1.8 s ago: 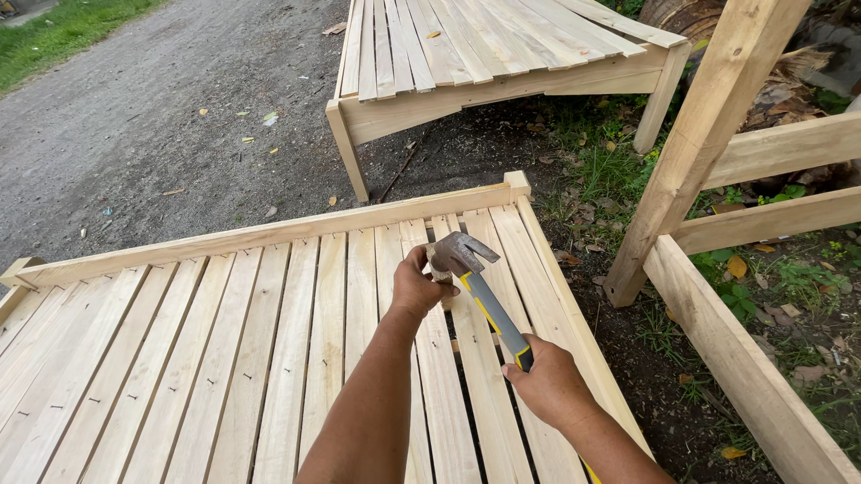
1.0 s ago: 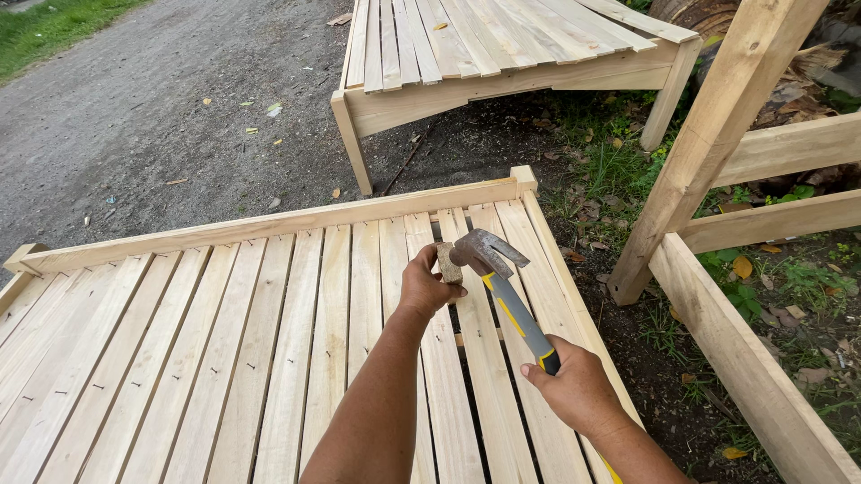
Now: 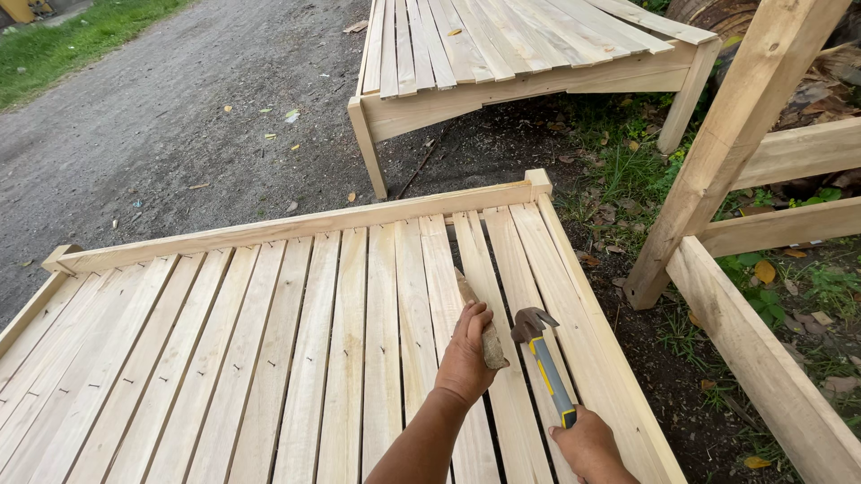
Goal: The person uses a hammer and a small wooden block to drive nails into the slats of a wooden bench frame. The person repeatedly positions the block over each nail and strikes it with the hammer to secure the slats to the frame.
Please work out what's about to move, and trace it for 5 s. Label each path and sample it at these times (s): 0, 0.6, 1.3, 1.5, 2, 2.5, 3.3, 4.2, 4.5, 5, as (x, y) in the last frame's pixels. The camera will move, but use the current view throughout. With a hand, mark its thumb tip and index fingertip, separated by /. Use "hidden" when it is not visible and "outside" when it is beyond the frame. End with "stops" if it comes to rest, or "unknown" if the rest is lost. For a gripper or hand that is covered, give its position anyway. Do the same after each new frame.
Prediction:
claw hammer with grey and yellow handle: (557, 390) (555, 391) (552, 388) (555, 388) (562, 401) (566, 402) (567, 402) (572, 346) (588, 299) (588, 323)
tapered wooden block: (483, 325) (476, 274) (492, 326) (482, 340) (448, 379) (454, 358) (474, 328) (472, 321) stops
left hand: (507, 362)/(492, 310) (476, 244)/(466, 257) (500, 312)/(485, 313) (491, 317)/(488, 333) (454, 353)/(458, 374) (447, 330)/(463, 348) (490, 337)/(455, 293) (491, 335)/(464, 285) stops
right hand: (552, 429)/(565, 422) (555, 431)/(572, 419) (556, 428)/(563, 425) (549, 419)/(561, 417) (551, 428)/(565, 427) (551, 430)/(566, 433) (560, 438)/(572, 436) (557, 384)/(576, 380) (564, 348)/(581, 345) (571, 365)/(589, 362)

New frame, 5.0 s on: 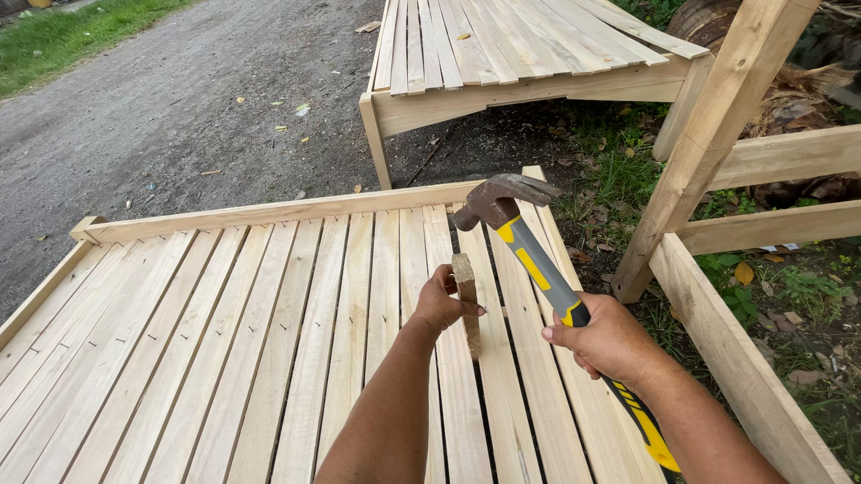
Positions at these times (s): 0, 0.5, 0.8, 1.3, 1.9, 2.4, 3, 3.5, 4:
claw hammer with grey and yellow handle: (564, 298) (549, 328) (547, 306) (560, 329) (575, 307) (564, 331) (557, 324) (570, 340) (539, 391)
right hand: (547, 334)/(562, 332) (540, 364)/(555, 360) (535, 341)/(550, 337) (556, 368)/(572, 363) (563, 344)/(577, 340) (555, 368)/(570, 363) (559, 370)/(572, 363) (556, 373)/(568, 371) (551, 427)/(552, 421)

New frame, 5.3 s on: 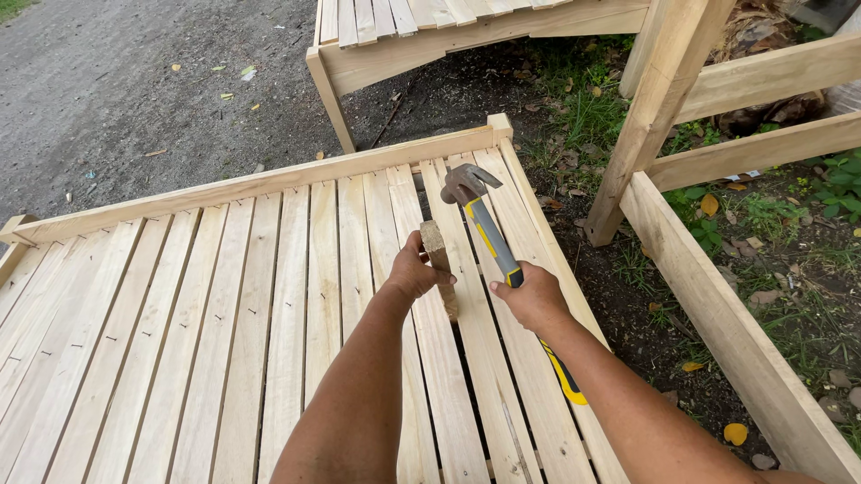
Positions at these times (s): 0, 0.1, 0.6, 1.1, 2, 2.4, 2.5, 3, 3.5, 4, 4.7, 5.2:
claw hammer with grey and yellow handle: (506, 262) (503, 248) (506, 271) (510, 306) (502, 275) (504, 321) stops
tapered wooden block: (441, 268) (442, 267) (443, 268) (445, 269) (447, 267) (451, 266) (453, 267) (457, 263) (449, 257) (449, 257) (488, 336) (461, 180)
left hand: (455, 285)/(436, 237) (456, 285)/(436, 237) (459, 286)/(438, 238) (460, 288)/(441, 240) (463, 286)/(443, 241) (470, 283)/(446, 240) (471, 288)/(448, 243) (476, 267)/(454, 250) (472, 269)/(451, 247) (461, 225)/(439, 214) (503, 354)/(493, 313) (477, 205)/(458, 162)
right hand: (494, 288)/(509, 290) (491, 278)/(504, 279) (497, 293)/(513, 290) (503, 331)/(518, 329) (495, 305)/(507, 296) (507, 349)/(513, 343) (509, 348)/(513, 343) (514, 346)/(514, 345) (515, 346)/(516, 343) (514, 349)/(517, 346) (495, 343)/(506, 349) (512, 346)/(513, 341)

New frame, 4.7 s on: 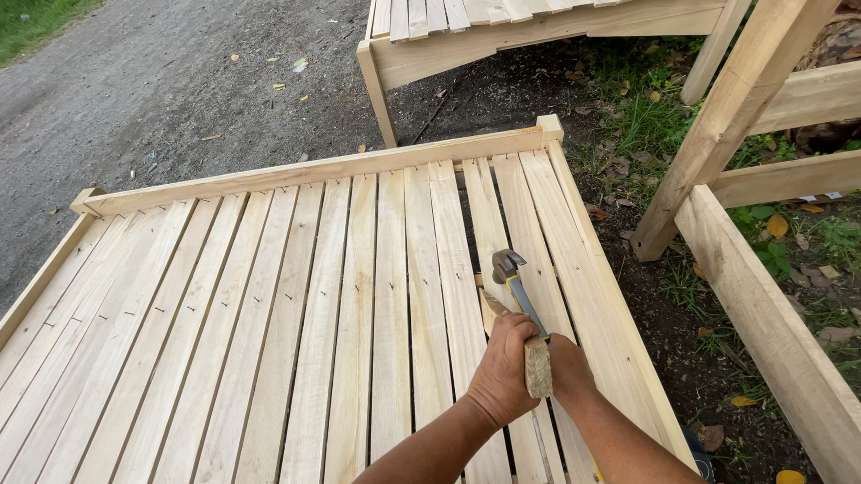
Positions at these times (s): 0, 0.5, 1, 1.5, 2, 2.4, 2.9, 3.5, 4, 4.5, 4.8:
claw hammer with grey and yellow handle: (538, 327) (538, 332) (539, 334) (538, 335) (538, 335) (540, 341) (539, 340) (539, 340) (515, 304) (500, 286) (499, 247)
tapered wooden block: (525, 347) (510, 182) (422, 241) (431, 237) (414, 240) (424, 245) (423, 248) (418, 260) (420, 255) (427, 265) (425, 257)
left hand: (539, 368)/(533, 324) (524, 208)/(508, 162) (440, 256)/(426, 216) (452, 249)/(433, 211) (428, 235)/(409, 204) (447, 248)/(428, 220) (442, 249)/(426, 218) (433, 256)/(414, 220) (437, 250)/(418, 219) stops
right hand: (529, 354)/(540, 361) (546, 358)/(547, 353) (544, 358)/(547, 353) (532, 358)/(543, 355) (527, 357)/(539, 355) (528, 365)/(541, 366) (528, 366)/(541, 366) (529, 367)/(540, 366) (496, 324)/(510, 327) (483, 318)/(497, 309) (481, 289)/(503, 285)

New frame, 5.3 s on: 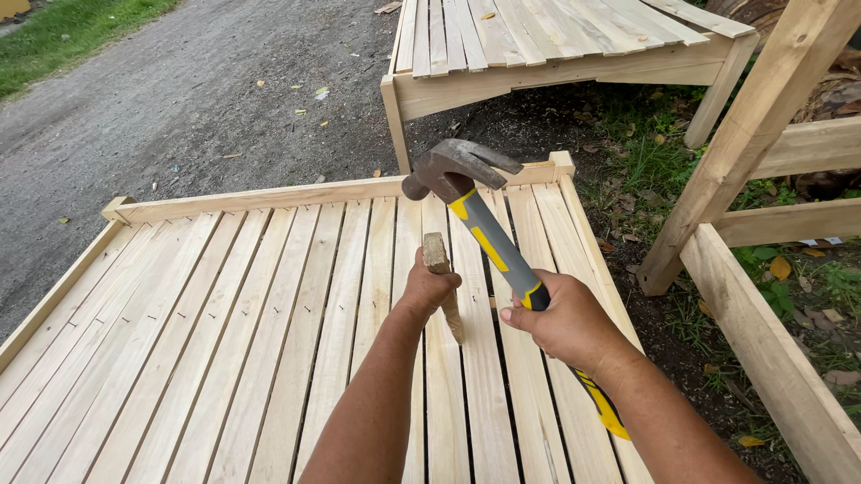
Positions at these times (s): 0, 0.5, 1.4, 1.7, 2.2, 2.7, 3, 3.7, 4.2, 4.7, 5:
claw hammer with grey and yellow handle: (525, 282) (526, 313) (525, 318) (547, 256) (537, 316) (545, 282) (541, 322) (565, 270) (563, 313) (553, 308) (559, 317)
tapered wooden block: (443, 284) (449, 294) (451, 296) (451, 287) (452, 296) stops
left hand: (457, 281)/(439, 254) (462, 281)/(443, 252) (465, 285)/(449, 255) (466, 285)/(449, 261) (467, 289)/(449, 258) (467, 290)/(451, 268) (469, 290)/(451, 262) (469, 294)/(453, 273) stops
right hand: (505, 316)/(520, 311) (521, 349)/(535, 346) (518, 351)/(535, 347) (523, 299)/(541, 297) (534, 354)/(550, 351) (525, 318)/(540, 314) (538, 364)/(556, 361) (541, 310)/(557, 310) (548, 343)/(560, 341) (545, 350)/(558, 343) (548, 354)/(564, 351)

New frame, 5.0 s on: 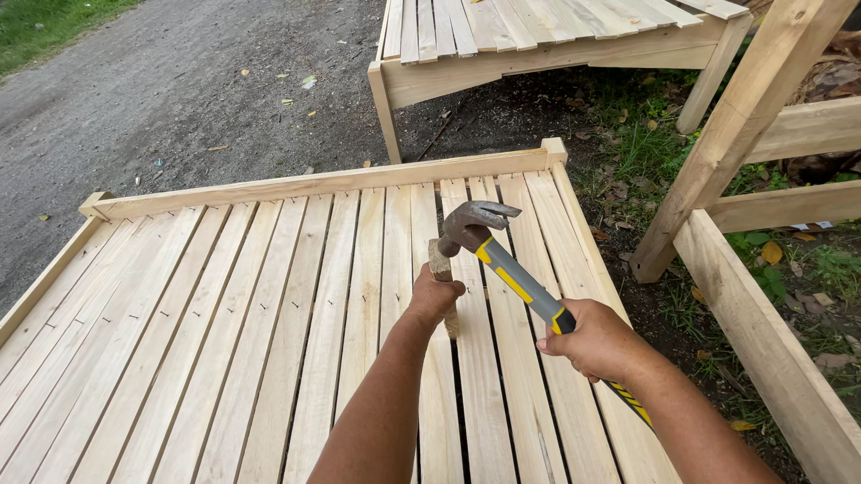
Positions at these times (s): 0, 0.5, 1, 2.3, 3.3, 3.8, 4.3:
claw hammer with grey and yellow handle: (550, 309) (547, 294) (551, 313) (524, 325) (518, 350) (515, 326) (514, 357)
right hand: (540, 347)/(556, 344) (535, 337)/(551, 333) (535, 346)/(549, 344) (516, 351)/(532, 348) (525, 380)/(532, 382) (502, 351)/(523, 367) (509, 386)/(525, 389)

